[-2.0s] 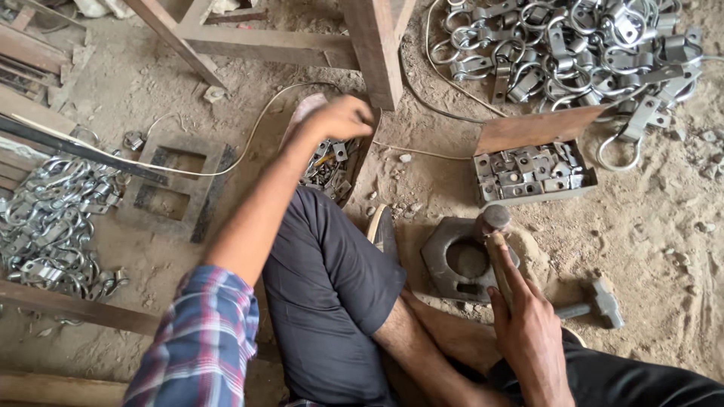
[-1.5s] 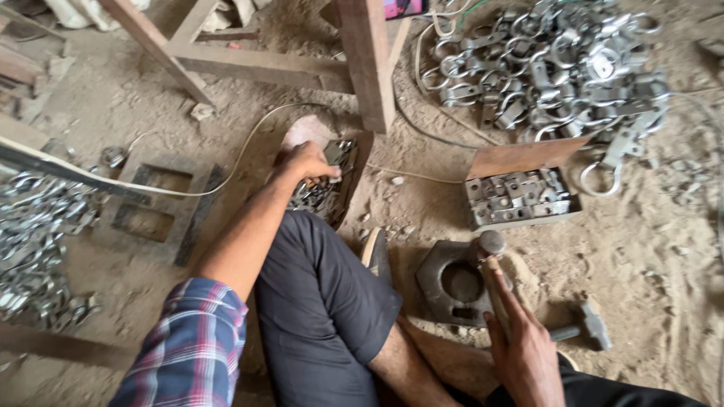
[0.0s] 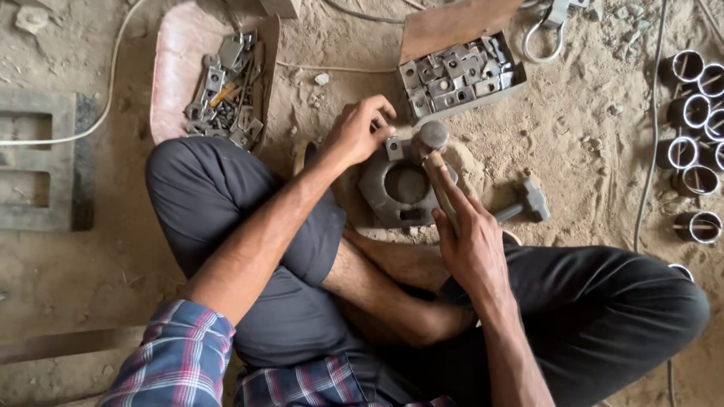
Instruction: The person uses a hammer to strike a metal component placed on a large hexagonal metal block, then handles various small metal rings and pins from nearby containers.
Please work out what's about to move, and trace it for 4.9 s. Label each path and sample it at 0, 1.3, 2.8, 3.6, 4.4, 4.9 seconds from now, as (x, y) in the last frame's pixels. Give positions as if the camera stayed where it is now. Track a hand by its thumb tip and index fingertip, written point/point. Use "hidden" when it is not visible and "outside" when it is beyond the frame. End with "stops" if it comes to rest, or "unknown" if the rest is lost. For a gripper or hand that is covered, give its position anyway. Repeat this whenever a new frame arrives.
wooden-handled hammer: (434, 163) (424, 161) (394, 156) (414, 153) (444, 156) (435, 162)
left hand: (394, 131)/(391, 116) (349, 84)/(349, 77) (329, 95)/(345, 74) (341, 97)/(357, 79) (392, 166)/(396, 138) (391, 179)/(387, 137)
right hand: (439, 212)/(445, 163) (421, 206)/(439, 160) (403, 201)/(399, 150) (419, 206)/(422, 150) (447, 209)/(450, 151) (434, 214)/(440, 161)

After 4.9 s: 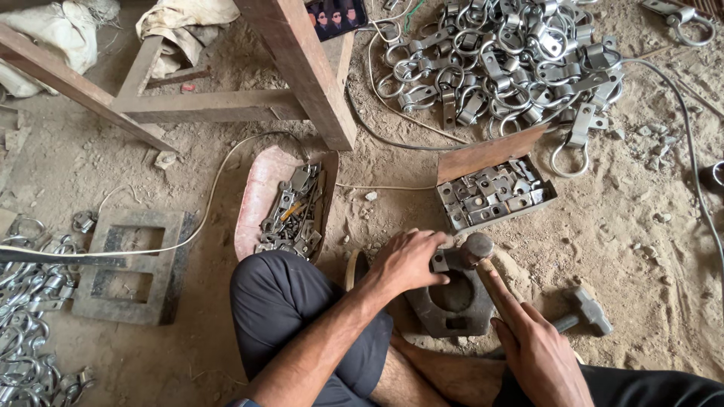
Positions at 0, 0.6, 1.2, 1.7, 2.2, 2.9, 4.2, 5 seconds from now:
left hand: (445, 281)/(439, 242) (447, 259)/(437, 236) (439, 239)/(433, 234) (442, 241)/(436, 233) (442, 239)/(436, 234) (442, 241)/(435, 235) (435, 238)/(432, 232) (421, 251)/(426, 240)
right hand: (489, 319)/(489, 267) (491, 317)/(490, 259) (487, 327)/(491, 264) (481, 336)/(489, 265) (483, 338)/(492, 267) (482, 338)/(492, 268) (482, 324)/(487, 268) (492, 325)/(487, 264)

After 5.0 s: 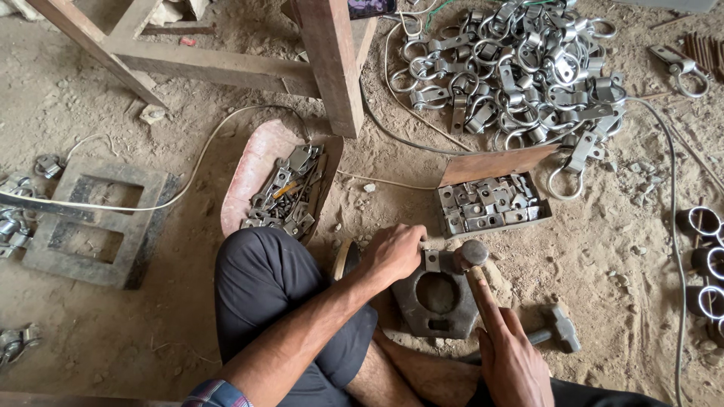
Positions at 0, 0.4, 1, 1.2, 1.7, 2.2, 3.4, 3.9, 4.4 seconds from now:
left hand: (409, 250)/(415, 240) (406, 250)/(413, 240) (407, 250)/(415, 239) (406, 252)/(415, 240) (406, 253)/(414, 242) (420, 256)/(423, 243) (426, 276)/(419, 245) stops

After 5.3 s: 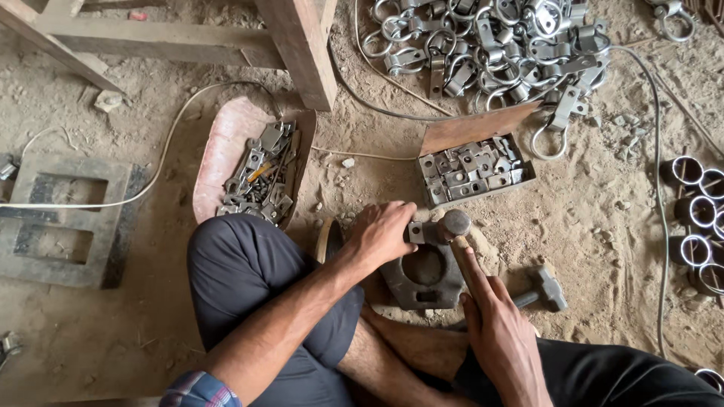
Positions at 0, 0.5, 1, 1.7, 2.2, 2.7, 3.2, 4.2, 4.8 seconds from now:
left hand: (416, 248)/(410, 213) (415, 248)/(405, 218) (415, 252)/(406, 215) (415, 250)/(406, 215) (415, 251)/(407, 214) (415, 253)/(406, 213) (416, 251)/(408, 220) (414, 251)/(409, 214) (386, 188)/(388, 177)

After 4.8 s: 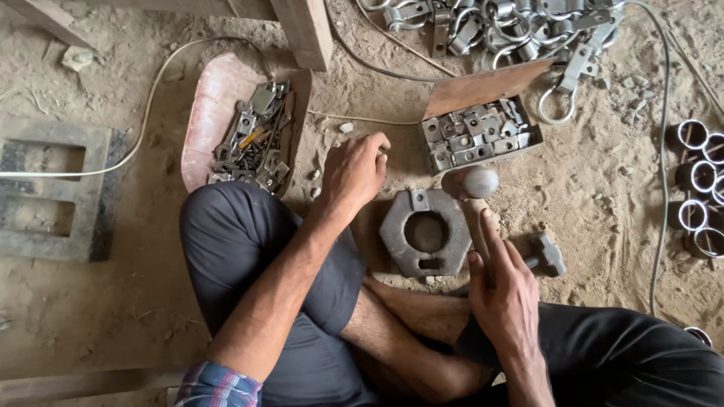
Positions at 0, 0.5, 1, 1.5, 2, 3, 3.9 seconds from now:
wooden-handled hammer: (476, 207) (439, 210) (437, 209) (451, 209) (435, 205) (431, 201) (450, 206)
left hand: (385, 155)/(387, 143) (382, 160)/(394, 143) (392, 175)/(401, 158) (377, 149)/(389, 124) (401, 179)/(416, 156) (392, 177)/(409, 145) (387, 186)/(408, 169)
right hand: (473, 255)/(490, 208) (452, 258)/(449, 205) (452, 256)/(450, 206) (448, 249)/(455, 204) (449, 257)/(444, 202) (439, 252)/(437, 194) (450, 257)/(457, 203)

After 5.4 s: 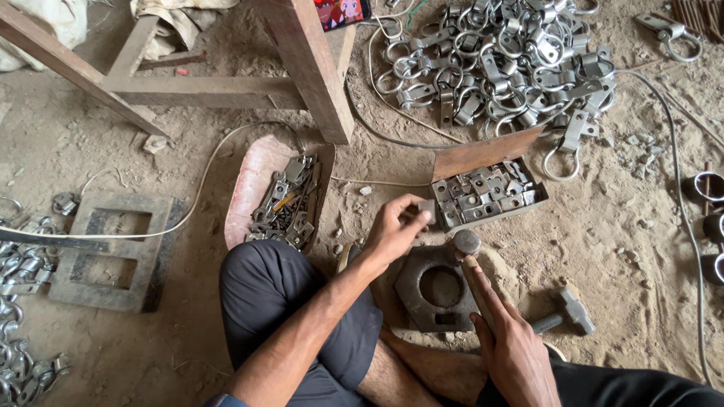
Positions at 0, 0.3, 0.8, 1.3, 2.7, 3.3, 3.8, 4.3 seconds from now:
wooden-handled hammer: (469, 263) (469, 263) (465, 263) (472, 270) (469, 270) (466, 266) (463, 267) (433, 266)
small metal plate with hole: (427, 211) (417, 199) hidden hidden hidden hidden hidden hidden
left hand: (428, 219)/(428, 213) (421, 210)/(418, 197) (413, 217)/(427, 207) (311, 167)/(311, 152) (376, 238)/(381, 231) (420, 248)/(418, 239) (400, 227)/(405, 221) (381, 213)/(392, 197)
right hand: (468, 313)/(476, 258) (471, 315)/(473, 258) (469, 316)/(471, 260) (469, 323)/(479, 269) (468, 322)/(475, 267) (470, 319)/(469, 264) (470, 319)/(469, 268) (445, 314)/(444, 266)

